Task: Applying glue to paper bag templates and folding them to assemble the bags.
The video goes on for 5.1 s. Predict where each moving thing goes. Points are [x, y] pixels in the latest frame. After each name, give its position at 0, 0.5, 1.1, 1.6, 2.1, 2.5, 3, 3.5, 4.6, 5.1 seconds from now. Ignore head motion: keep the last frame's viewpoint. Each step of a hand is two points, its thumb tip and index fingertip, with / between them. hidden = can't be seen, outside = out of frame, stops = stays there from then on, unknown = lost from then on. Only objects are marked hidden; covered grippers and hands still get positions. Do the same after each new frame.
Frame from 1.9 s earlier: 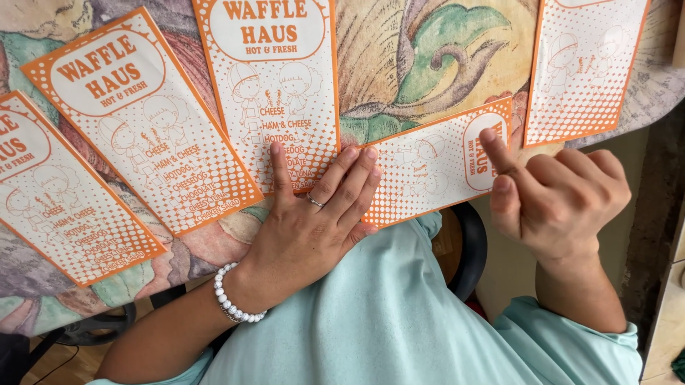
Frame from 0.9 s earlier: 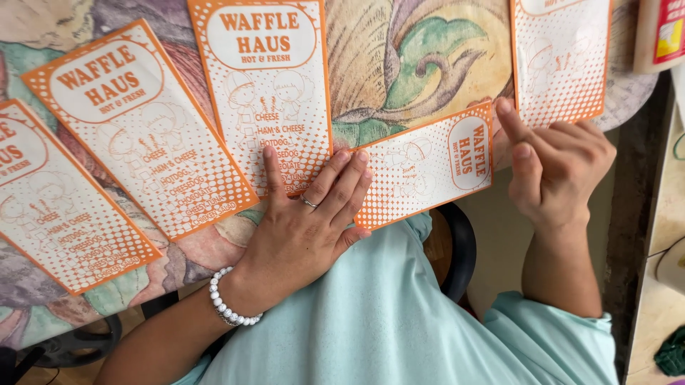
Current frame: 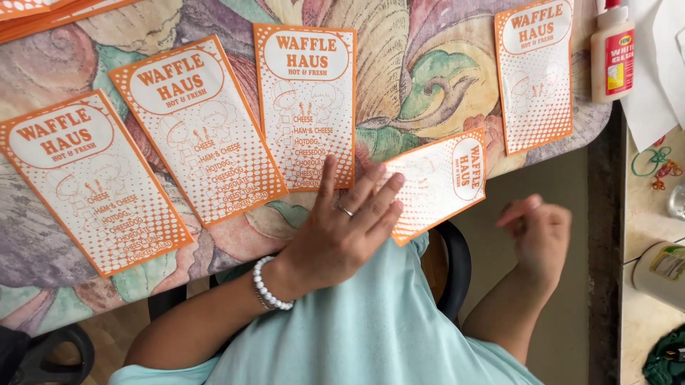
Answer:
orange and white paper bag: [433, 185] [483, 189] [558, 69] [542, 81] stops
orange and white paper bag: [307, 108] [307, 108] [341, 105] [346, 113] [420, 138] [386, 124] [388, 92] [392, 96] [393, 103] [393, 101]
left hand: [391, 217]/[401, 204] [450, 253]/[456, 229] [369, 188]/[364, 164] [374, 188]/[369, 191] [366, 167]/[380, 154] [311, 164]/[323, 139] [311, 174]/[321, 164] [327, 238]/[316, 181] [348, 251]/[338, 195] [345, 251]/[339, 192]
right hand: [534, 204]/[497, 219] [488, 210]/[497, 210] [575, 82]/[608, 46] [461, 156]/[474, 134] [394, 218]/[481, 134] [379, 200]/[376, 185] [407, 164]/[411, 137] [463, 135]/[446, 125] [381, 162]/[385, 141] [386, 198]/[386, 206]

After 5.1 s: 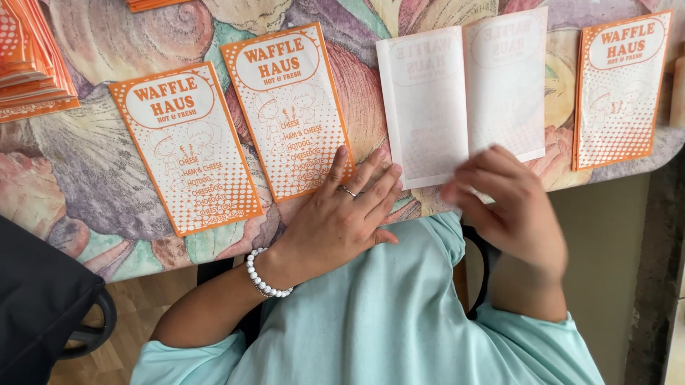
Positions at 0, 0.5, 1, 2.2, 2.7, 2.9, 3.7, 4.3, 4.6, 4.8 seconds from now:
orange and white paper bag: [466, 99] [462, 103] [462, 101] [466, 106] [469, 107] [469, 105] [469, 110] [467, 114] stops
white glue bottle with red tip: [679, 91] hidden hidden hidden outside [652, 105] [499, 187] [508, 197] [516, 196] [520, 197]
right hand: [452, 191]/[449, 199] [494, 180]/[496, 182] [422, 146]/[421, 149] unknown

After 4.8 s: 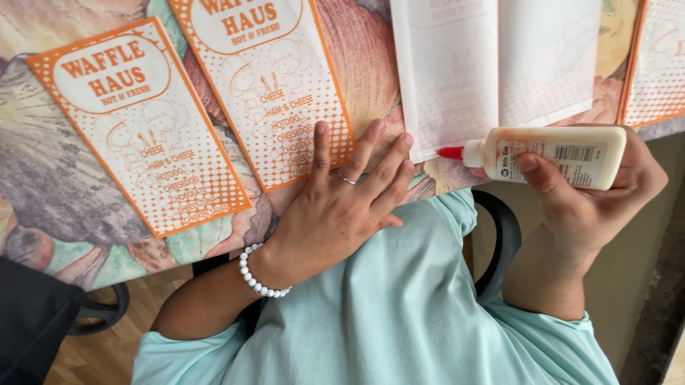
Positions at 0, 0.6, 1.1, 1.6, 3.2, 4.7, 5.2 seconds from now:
orange and white paper bag: [499, 64] [497, 66] [495, 69] [496, 70] [495, 67] [492, 44] [491, 33]
white glue bottle with red tip: [546, 156] [587, 153] [607, 154] [631, 147] [671, 126] [547, 101] [555, 71]
right hand: [524, 159]/[597, 144] [570, 147]/[629, 142] [595, 146]/[656, 132] [620, 137]/[647, 134] [661, 158]/[668, 156] [522, 99]/[571, 92] [531, 72]/[578, 48]

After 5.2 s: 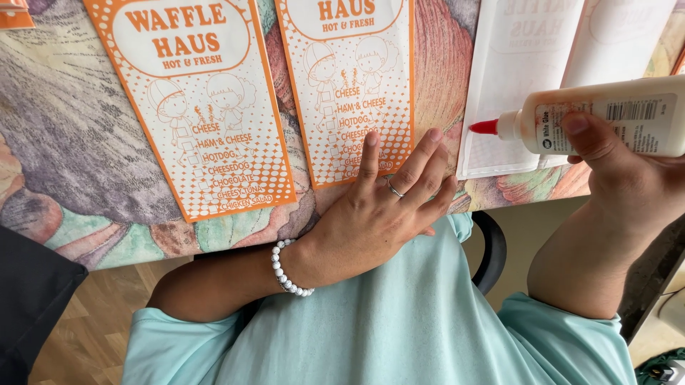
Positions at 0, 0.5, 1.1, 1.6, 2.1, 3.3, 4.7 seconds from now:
orange and white paper bag: [562, 75] [566, 73] [562, 85] [557, 83] [557, 81] [567, 84] outside
white glue bottle with red tip: [594, 118] [606, 87] [617, 45] [627, 3] outside [631, 73] outside
orange and white paper bag: [349, 83] [349, 83] [349, 83] [349, 83] [349, 83] [349, 83] [546, 50]
left hand: [436, 230]/[449, 173] [436, 233]/[450, 174] [433, 236]/[451, 176] [434, 236]/[453, 177] [434, 234]/[451, 178] [434, 233]/[452, 178] outside
right hand: [574, 114]/[618, 101] [586, 80]/[638, 57] [606, 40]/[620, 30] outside outside [623, 66]/[643, 66] outside

